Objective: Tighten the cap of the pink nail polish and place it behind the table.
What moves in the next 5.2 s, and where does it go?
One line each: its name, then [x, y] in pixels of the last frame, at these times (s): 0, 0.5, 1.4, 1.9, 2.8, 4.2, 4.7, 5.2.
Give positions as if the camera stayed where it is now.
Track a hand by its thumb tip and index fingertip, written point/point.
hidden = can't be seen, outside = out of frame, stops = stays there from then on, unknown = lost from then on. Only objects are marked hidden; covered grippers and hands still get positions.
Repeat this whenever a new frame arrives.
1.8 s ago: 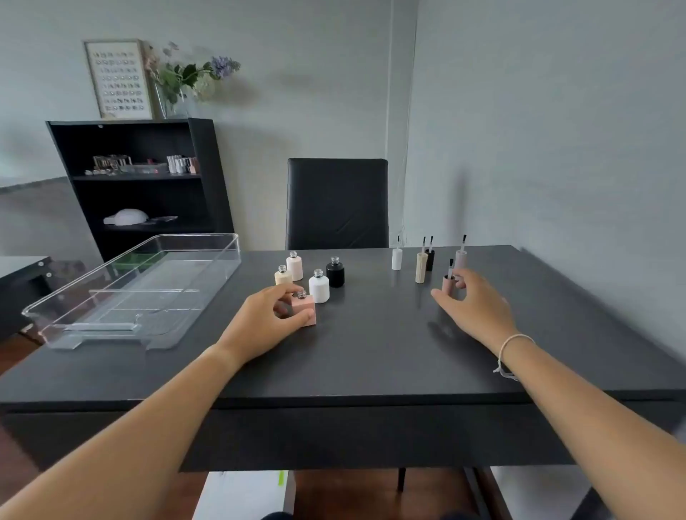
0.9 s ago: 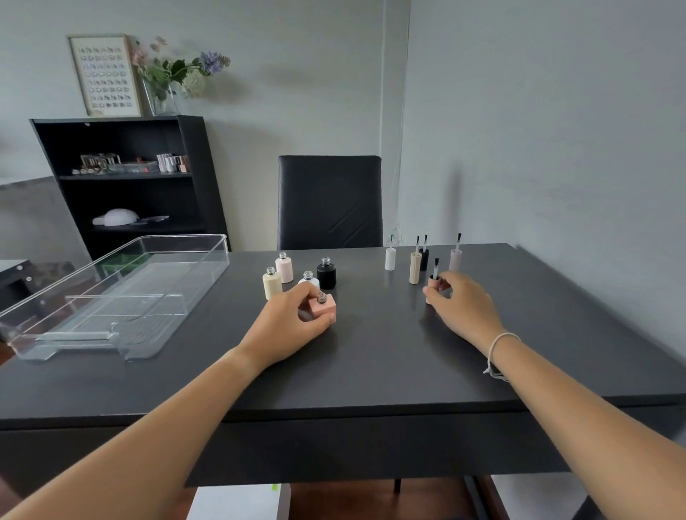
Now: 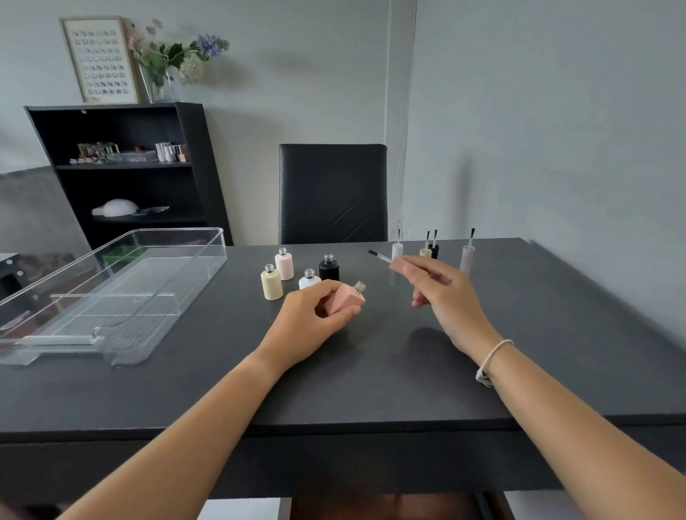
pink brush cap: [403, 266] [405, 277] [390, 287] [383, 288] [381, 297] stops
right hand: [404, 265]/[394, 257] [413, 268]/[406, 275] [390, 285]/[385, 284] [384, 287]/[384, 279] [389, 279]/[392, 308] [388, 282]/[393, 302] [387, 282]/[396, 309] [387, 291]/[392, 301]

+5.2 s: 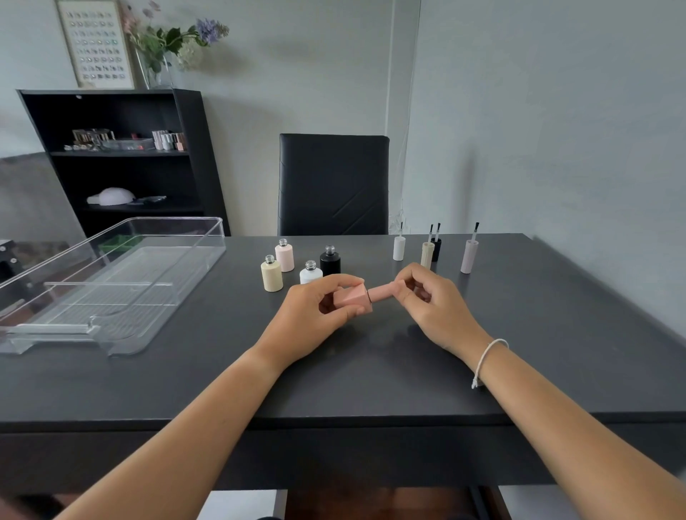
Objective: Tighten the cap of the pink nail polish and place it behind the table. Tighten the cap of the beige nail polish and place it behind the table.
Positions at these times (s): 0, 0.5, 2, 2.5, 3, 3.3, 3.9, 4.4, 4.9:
square pink nail polish bottle: [352, 298] [351, 297] [358, 239] stops
pink brush cap: [384, 291] [383, 289] [360, 220] stops
beige brush cap: [427, 254] [427, 254] [427, 254] [427, 254] [427, 254] [427, 254] [424, 258] [393, 264] [386, 266]
left hand: [362, 310]/[366, 282] [362, 310]/[366, 282] [360, 327]/[360, 316] [359, 325]/[361, 315] [357, 321]/[360, 316] [356, 324]/[359, 320] [355, 326]/[357, 319] [278, 257]/[281, 247] [279, 274]/[271, 258]
right hand: [390, 284]/[395, 294] [390, 284]/[391, 289] [358, 203]/[359, 211] [355, 210]/[360, 218] [394, 187]/[396, 182] [430, 237]/[436, 237] [419, 254]/[424, 258] [386, 260]/[393, 261] [380, 262]/[386, 261]

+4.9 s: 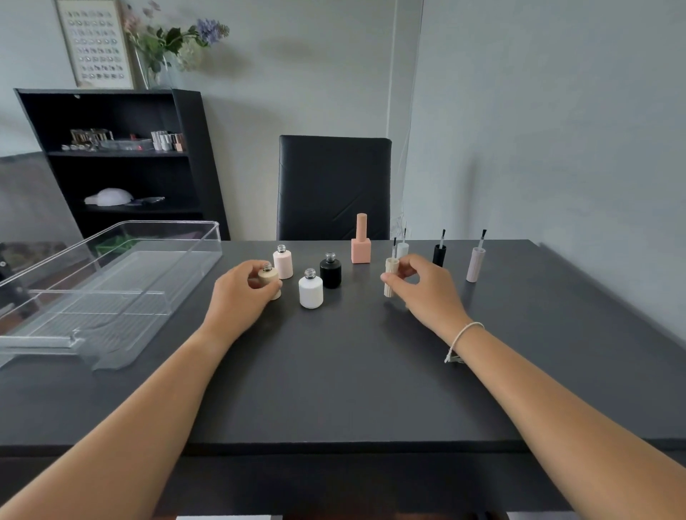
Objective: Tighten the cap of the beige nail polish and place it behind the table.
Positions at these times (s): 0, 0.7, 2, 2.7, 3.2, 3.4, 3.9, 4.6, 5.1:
beige nail polish bottle: [269, 281] [285, 275] [311, 296] [319, 304] stops
beige brush cap: [390, 276] [374, 267] [369, 278] [362, 296] stops
left hand: [277, 282]/[269, 265] [301, 283]/[288, 255] [325, 307]/[322, 281] [334, 315]/[333, 292] stops
right hand: [383, 271]/[390, 270] [369, 272]/[362, 260] [359, 284]/[355, 276] [350, 289]/[351, 297] [352, 289]/[363, 304] [351, 292]/[357, 297] [355, 286]/[362, 305] [355, 299]/[361, 292] [352, 292]/[357, 293]

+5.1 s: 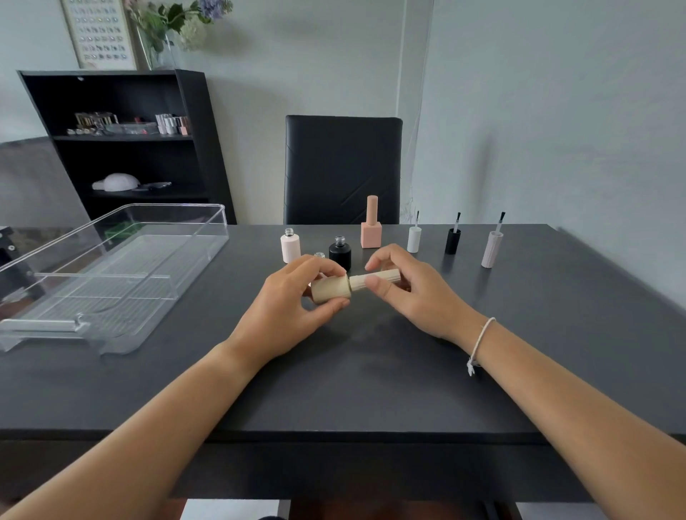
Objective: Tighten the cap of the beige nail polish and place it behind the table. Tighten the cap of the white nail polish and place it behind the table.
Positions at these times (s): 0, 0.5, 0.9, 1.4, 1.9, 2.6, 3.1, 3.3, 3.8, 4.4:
beige nail polish bottle: [330, 288] [329, 286] [330, 285] [348, 275] [351, 221] [332, 229] stops
beige brush cap: [375, 279] [371, 276] [372, 270] [384, 252] [362, 184] [332, 203] stops
white nail polish bottle: [319, 256] [319, 256] [319, 256] [319, 256] [319, 256] [294, 264] [295, 263] [296, 264] [306, 264] [306, 266]
white brush cap: [414, 239] [414, 239] [414, 239] [414, 239] [414, 239] [414, 239] [414, 239] [414, 239] [414, 239] [391, 241]
left hand: [348, 301]/[347, 275] [344, 297]/[343, 273] [347, 297]/[344, 270] [334, 283]/[329, 266] [324, 276]/[311, 248] [325, 282]/[319, 256] [325, 282]/[318, 255] [325, 282]/[319, 256] [325, 281]/[320, 256] [326, 283]/[324, 260]
right hand: [363, 276]/[368, 278] [366, 268]/[371, 280] [369, 271]/[372, 275] [382, 249]/[386, 258] [359, 178]/[362, 184] [333, 196]/[333, 193] [333, 199]/[334, 191] [347, 179]/[350, 168] [398, 216]/[421, 194] [390, 242]/[396, 235]

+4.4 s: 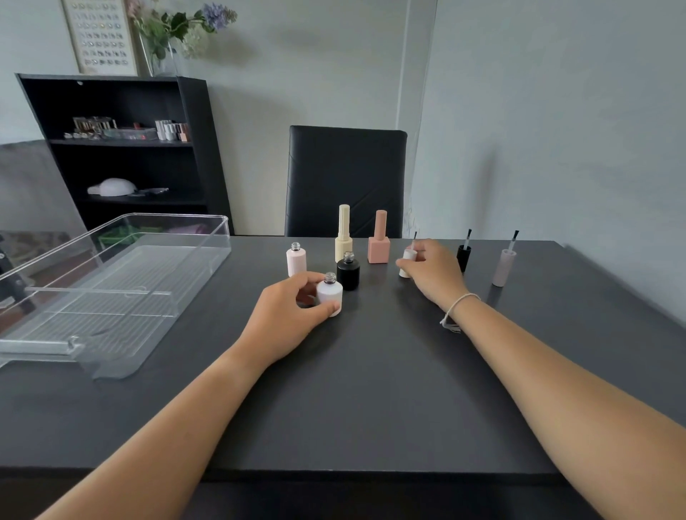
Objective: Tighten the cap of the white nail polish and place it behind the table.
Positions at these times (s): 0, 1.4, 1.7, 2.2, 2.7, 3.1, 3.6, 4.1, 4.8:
white nail polish bottle: [330, 296] [324, 304] [326, 308] stops
white brush cap: [408, 262] [377, 279] [361, 289] [362, 290] [362, 296] stops
left hand: [336, 302]/[333, 278] [341, 310]/[339, 281] [343, 314]/[342, 284] stops
right hand: [399, 259]/[405, 251] [361, 276]/[365, 275] [344, 290]/[347, 283] [353, 289]/[354, 285] [352, 279]/[361, 291] [357, 290]/[361, 284] [354, 291]/[359, 277] [354, 281]/[365, 288] [358, 279]/[364, 280]

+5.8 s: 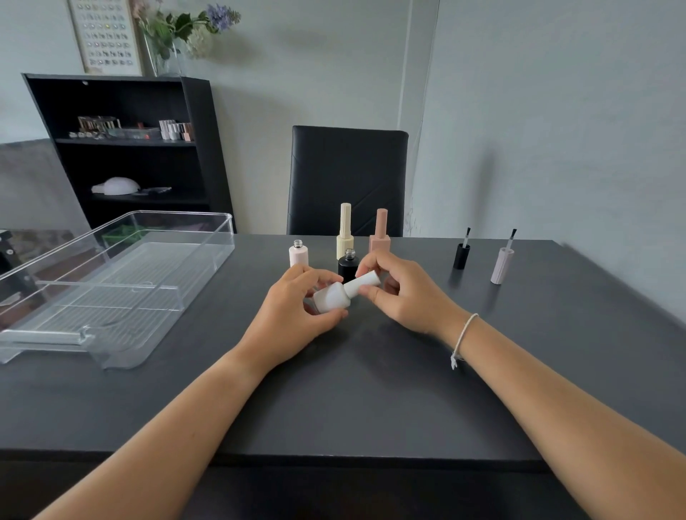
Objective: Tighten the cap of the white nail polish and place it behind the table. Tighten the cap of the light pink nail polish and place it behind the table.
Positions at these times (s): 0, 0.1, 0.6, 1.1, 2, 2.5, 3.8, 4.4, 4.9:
white nail polish bottle: [330, 298] [331, 298] [330, 298] [331, 298] [332, 297] [401, 268] [404, 257] stops
white brush cap: [362, 283] [362, 283] [362, 283] [359, 285] [361, 282] [407, 239] [407, 231] stops
light pink nail polish bottle: [298, 255] [298, 255] [298, 255] [298, 255] [298, 255] [298, 255] [303, 258] [308, 259] [317, 256]
light pink brush cap: [502, 266] [502, 266] [502, 266] [502, 266] [502, 266] [502, 266] [502, 266] [505, 260] [476, 241]
left hand: [345, 311]/[345, 280] [345, 311]/[345, 280] [345, 311]/[344, 280] [346, 312]/[346, 280] [346, 310]/[345, 279] [342, 295]/[338, 272] [310, 263]/[301, 246] [318, 265]/[309, 247] [328, 263]/[320, 244]
right hand: [358, 289]/[361, 280] [358, 285]/[364, 284] [358, 287]/[362, 281] [358, 272]/[368, 290] [356, 279]/[366, 281] [400, 227]/[407, 236] [421, 221]/[422, 220] [488, 253]/[504, 251] [471, 234]/[471, 244]

